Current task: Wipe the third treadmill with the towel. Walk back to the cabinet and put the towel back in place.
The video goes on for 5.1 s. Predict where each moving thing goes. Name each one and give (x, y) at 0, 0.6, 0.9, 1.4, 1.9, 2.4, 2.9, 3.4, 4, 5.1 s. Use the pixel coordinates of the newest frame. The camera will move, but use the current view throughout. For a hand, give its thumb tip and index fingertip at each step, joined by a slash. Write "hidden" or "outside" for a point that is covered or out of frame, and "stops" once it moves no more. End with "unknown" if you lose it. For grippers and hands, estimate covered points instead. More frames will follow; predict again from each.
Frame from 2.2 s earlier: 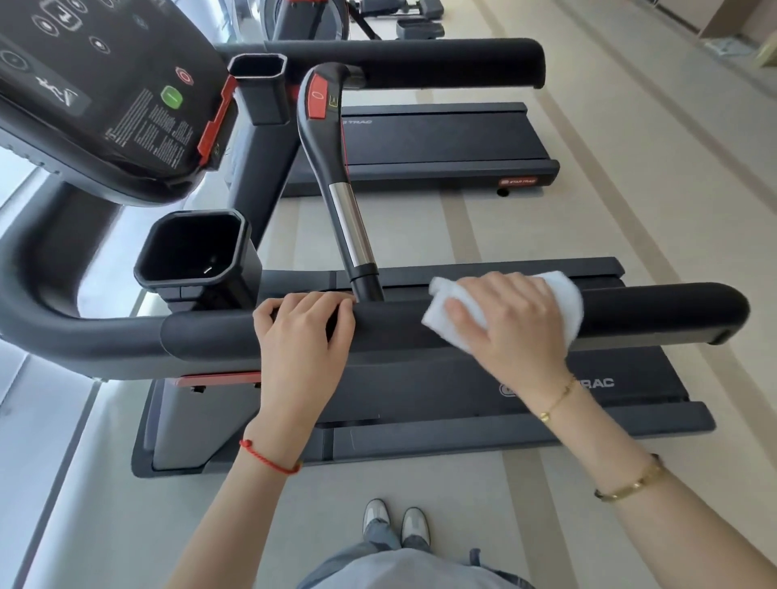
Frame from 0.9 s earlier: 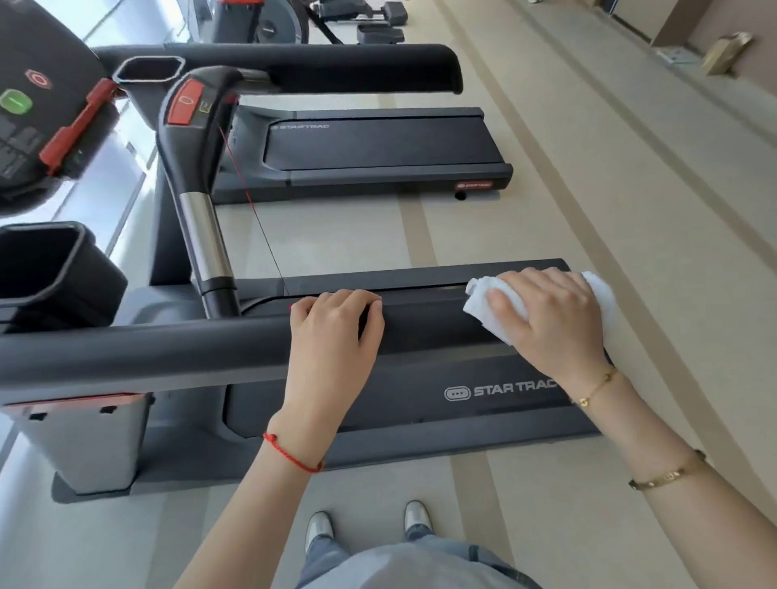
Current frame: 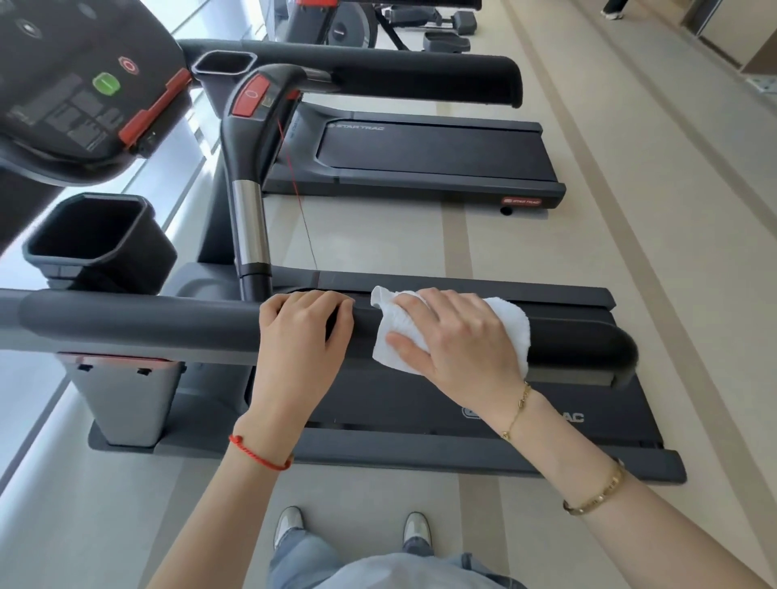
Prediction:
white towel: (449, 332) (250, 317) (151, 310) (167, 309) (160, 310) (165, 311) (182, 312) (195, 311) (383, 327) outside
left hand: (338, 306)/(345, 313) (130, 290)/(151, 297) (66, 291)/(88, 290) (66, 292)/(90, 287) (66, 291)/(89, 287) (64, 291)/(88, 287) (70, 290)/(96, 286) (75, 290)/(98, 288) (224, 302)/(241, 298) (704, 436)/(713, 430)
right hand: (394, 324)/(408, 301) (190, 303)/(224, 287) (86, 301)/(125, 278) (108, 300)/(141, 279) (100, 308)/(132, 281) (111, 309)/(137, 283) (127, 310)/(156, 284) (147, 289)/(178, 287) (342, 315)/(369, 296) outside

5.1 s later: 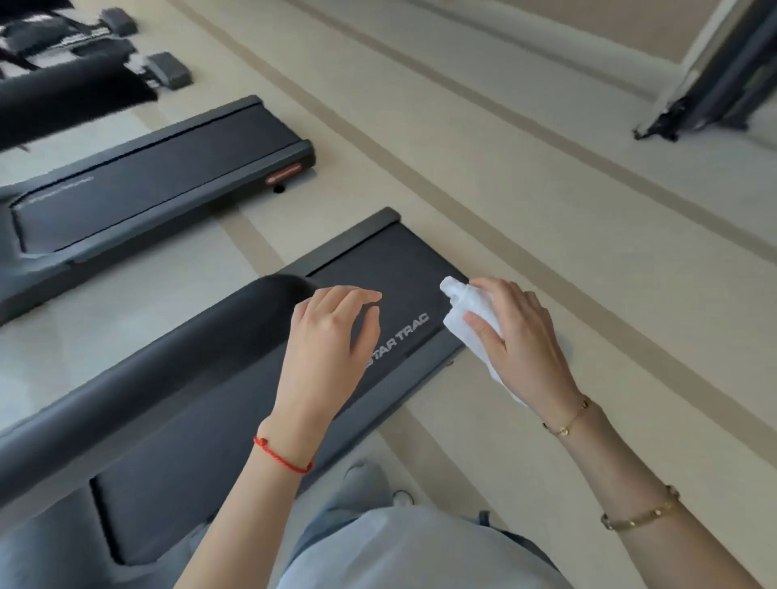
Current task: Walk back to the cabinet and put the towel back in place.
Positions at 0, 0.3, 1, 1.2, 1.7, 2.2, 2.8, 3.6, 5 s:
white towel: (488, 329) (564, 329) (703, 200) (732, 178) outside (771, 36) outside outside outside
left hand: (367, 313)/(375, 302) (457, 280)/(463, 273) (607, 148)/(612, 148) (641, 131)/(646, 130) (713, 69)/(716, 68) (703, 21)/(700, 25) outside outside outside
right hand: (476, 313)/(472, 286) (552, 312)/(556, 293) (693, 189)/(701, 179) (725, 163)/(733, 157) outside (764, 26)/(763, 27) outside outside outside

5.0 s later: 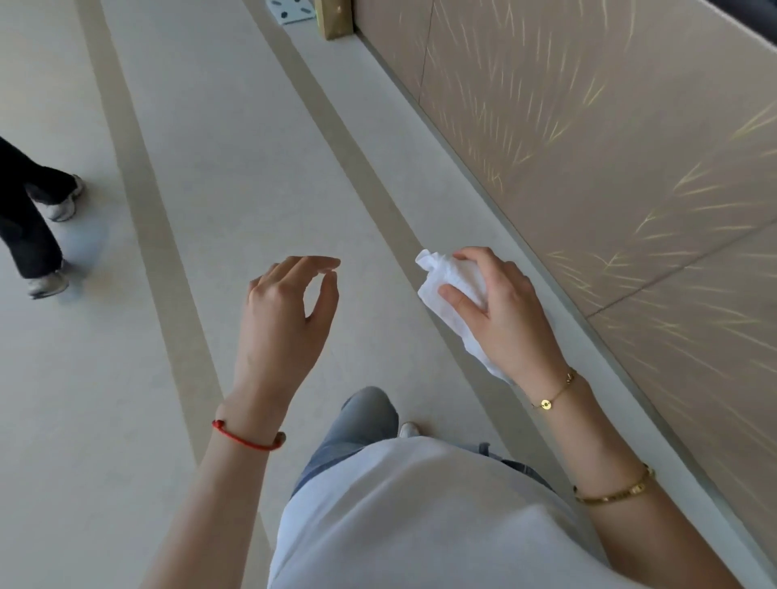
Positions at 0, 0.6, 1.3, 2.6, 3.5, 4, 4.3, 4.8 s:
white towel: (464, 304) (406, 80) outside outside outside outside outside outside
left hand: (325, 278)/(335, 266) (300, 60)/(306, 56) outside outside outside outside outside outside
right hand: (445, 286)/(456, 262) (391, 65)/(395, 56) outside outside outside outside outside outside

